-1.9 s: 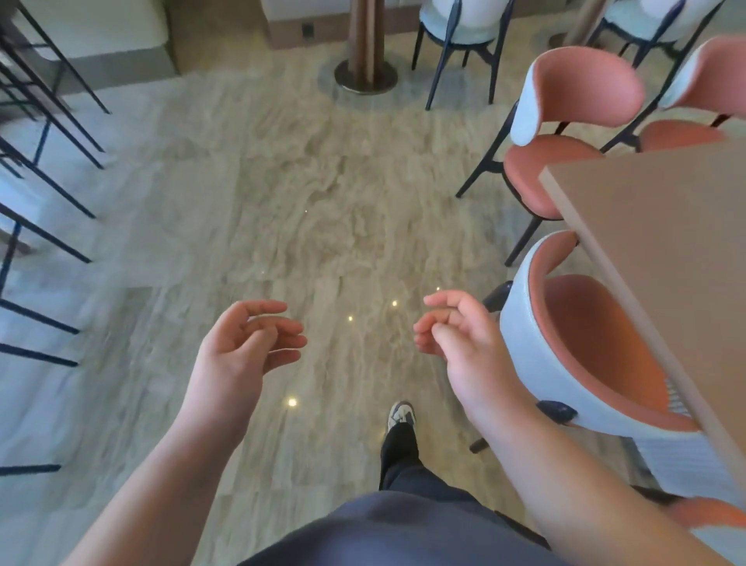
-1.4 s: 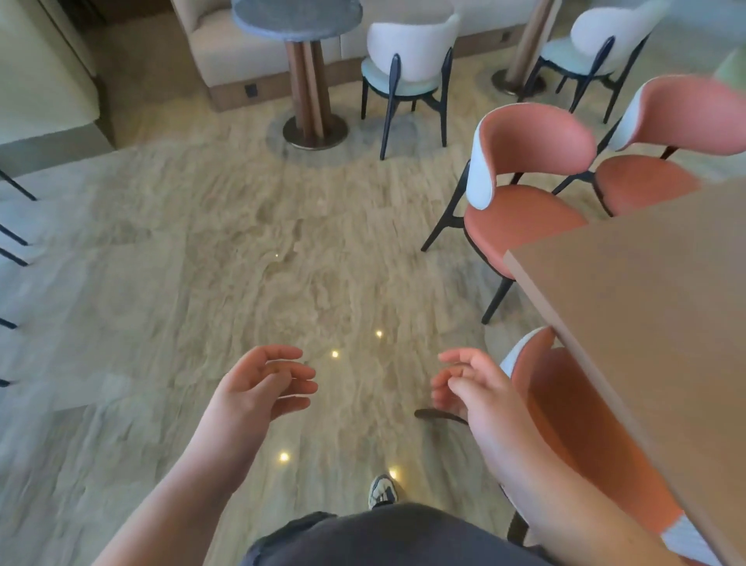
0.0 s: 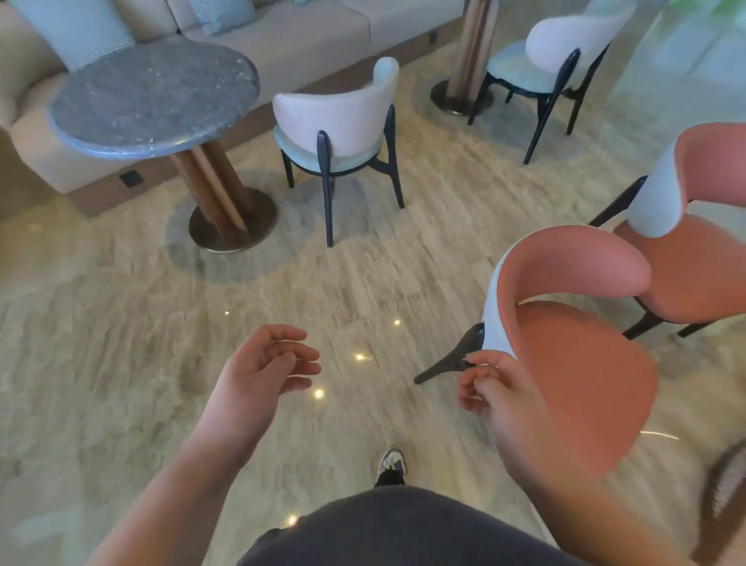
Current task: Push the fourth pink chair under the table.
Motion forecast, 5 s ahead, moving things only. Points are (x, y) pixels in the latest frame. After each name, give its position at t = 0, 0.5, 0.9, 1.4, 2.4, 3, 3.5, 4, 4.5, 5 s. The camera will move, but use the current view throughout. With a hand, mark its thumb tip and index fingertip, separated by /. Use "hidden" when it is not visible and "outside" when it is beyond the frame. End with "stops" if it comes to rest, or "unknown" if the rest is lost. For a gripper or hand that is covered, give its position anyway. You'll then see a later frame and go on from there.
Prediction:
pink chair with curved backrest: (568, 341) (568, 341) (568, 341) (568, 341) (568, 341) (538, 321) (540, 325) (571, 350) (611, 380) (618, 392)
left hand: (281, 358)/(303, 340) (344, 200)/(359, 189) (431, 113)/(446, 109) (604, 119)/(618, 122) (659, 213)/(668, 224) (621, 271)/(625, 257) (623, 269)/(626, 264) (674, 292)/(679, 290) (734, 335)/(741, 329) outside
right hand: (481, 390)/(466, 366) (476, 251)/(469, 232) (506, 208)/(510, 190) (601, 254)/(612, 243) (579, 283)/(597, 290) (544, 361)/(519, 374) (535, 367)/(531, 372) (579, 407)/(572, 410) (635, 457)/(629, 459) (667, 491)/(658, 496)

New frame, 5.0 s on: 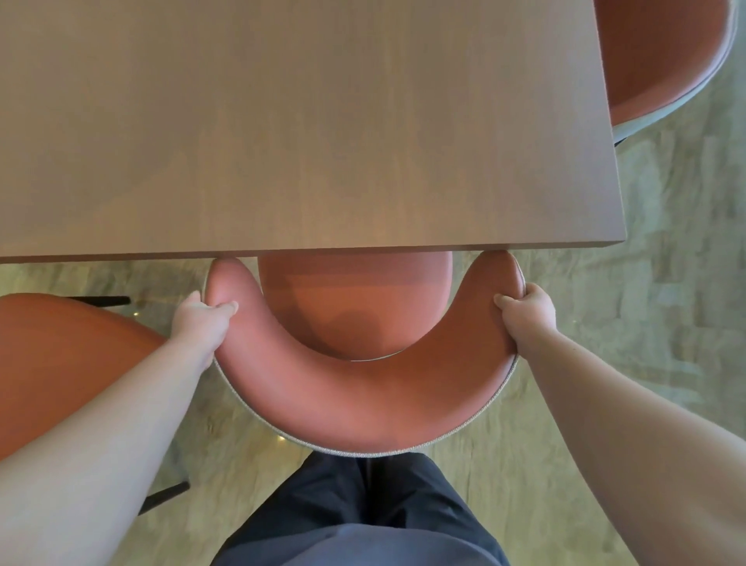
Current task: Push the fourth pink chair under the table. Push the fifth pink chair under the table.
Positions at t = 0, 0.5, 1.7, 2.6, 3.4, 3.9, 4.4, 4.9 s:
pink chair with curved backrest: (361, 348) (352, 341) (347, 308) stops
pink chair with curved backrest: (52, 356) (52, 356) (52, 356) (52, 356) (52, 356) (52, 356) (52, 356) (100, 444)
left hand: (236, 300)/(192, 293) (233, 289)/(188, 284) (183, 465)/(200, 443) outside outside outside outside outside
right hand: (499, 295)/(506, 295) (491, 288)/(499, 292) (500, 401)/(483, 368) outside outside outside outside outside

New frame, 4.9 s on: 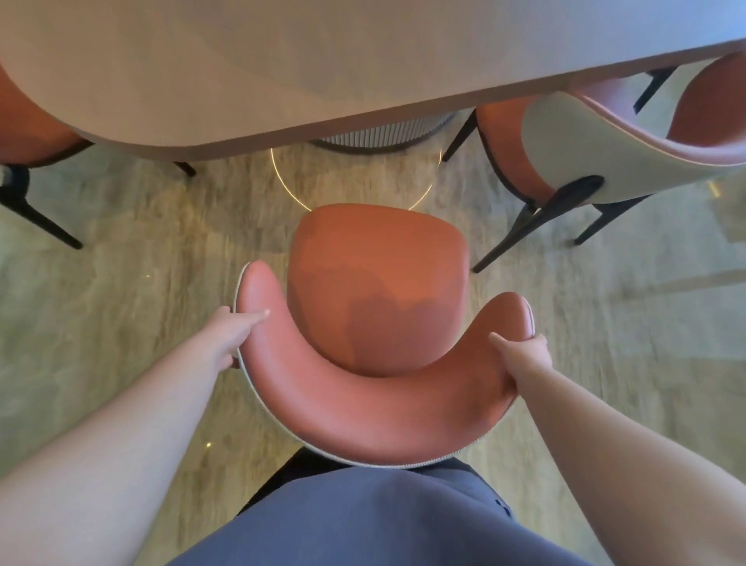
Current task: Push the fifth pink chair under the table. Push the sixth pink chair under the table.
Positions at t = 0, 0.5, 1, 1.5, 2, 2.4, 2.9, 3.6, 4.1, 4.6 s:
pink chair with curved backrest: (378, 344) (381, 343) (396, 296) (384, 238) (391, 220) (398, 208) (399, 202) (385, 188) stops
left hand: (270, 311)/(246, 314) (270, 312)/(250, 310) (278, 262)/(261, 261) (267, 198)/(236, 202) (278, 190)/(256, 200) (282, 185)/(269, 188) (285, 174)/(261, 189) (260, 31)/(278, 13) outside outside
right hand: (491, 333)/(526, 339) (506, 337)/(517, 337) (531, 256)/(541, 255) (506, 177)/(516, 175) (497, 140)/(507, 136) (496, 135)/(506, 133) (490, 131)/(507, 126) outside outside outside

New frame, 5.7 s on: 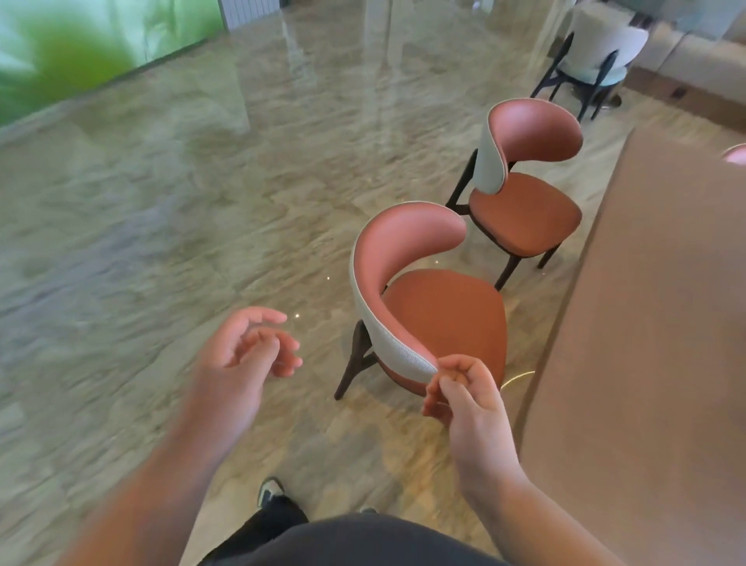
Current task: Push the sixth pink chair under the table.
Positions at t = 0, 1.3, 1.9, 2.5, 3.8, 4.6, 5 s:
pink chair with curved backrest: (425, 306) (425, 306) (425, 306) (425, 306) (436, 297) (475, 319) (471, 319)
left hand: (272, 338)/(288, 322) (356, 86)/(366, 80) (436, 97)/(445, 100) (449, 199)/(459, 196) (491, 236)/(495, 234) (556, 268)/(555, 262) (559, 270)/(558, 265)
right hand: (442, 382)/(434, 369) (403, 142)/(406, 133) (417, 167)/(426, 161) (414, 302)/(423, 319) (440, 349)/(440, 360) (503, 381)/(500, 392) (505, 381)/(498, 395)

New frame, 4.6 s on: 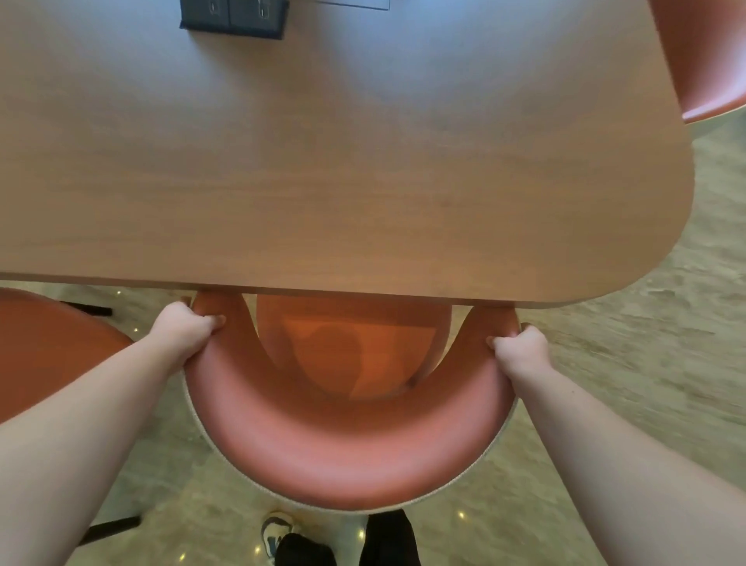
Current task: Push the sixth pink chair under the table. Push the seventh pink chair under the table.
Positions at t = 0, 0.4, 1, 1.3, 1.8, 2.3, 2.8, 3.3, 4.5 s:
pink chair with curved backrest: (352, 394) (352, 397) (351, 384) (202, 362) stops
pink chair with curved backrest: (47, 344) (47, 344) (47, 344) (47, 344) (47, 344) (47, 344) (47, 344) (47, 344) outside
left hand: (224, 319)/(203, 323) (226, 313)/(203, 315) (186, 362)/(181, 329) outside unknown
right hand: (489, 338)/(509, 337) (484, 334)/(505, 336) (485, 379)/(517, 350) (363, 508)/(360, 458) unknown

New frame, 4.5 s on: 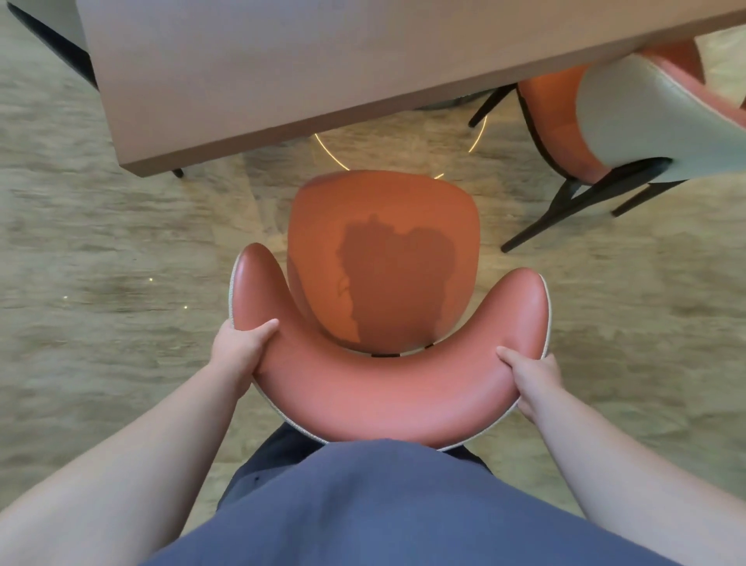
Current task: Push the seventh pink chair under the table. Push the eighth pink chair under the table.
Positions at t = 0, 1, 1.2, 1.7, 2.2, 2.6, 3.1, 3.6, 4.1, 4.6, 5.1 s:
pink chair with curved backrest: (385, 324) (390, 251) (393, 235) (410, 221) (407, 210) (404, 196) stops
left hand: (279, 320)/(257, 318) (266, 243)/(254, 240) (270, 221)/(259, 218) (292, 204)/(282, 201) (299, 188)/(279, 200) (242, 215)/(246, 188) unknown
right hand: (493, 350)/(520, 349) (517, 221)/(528, 209) (517, 192)/(527, 180) (526, 158)/(534, 146) (518, 141)/(544, 139) (526, 140)/(521, 118) (450, 269)/(386, 281) unknown

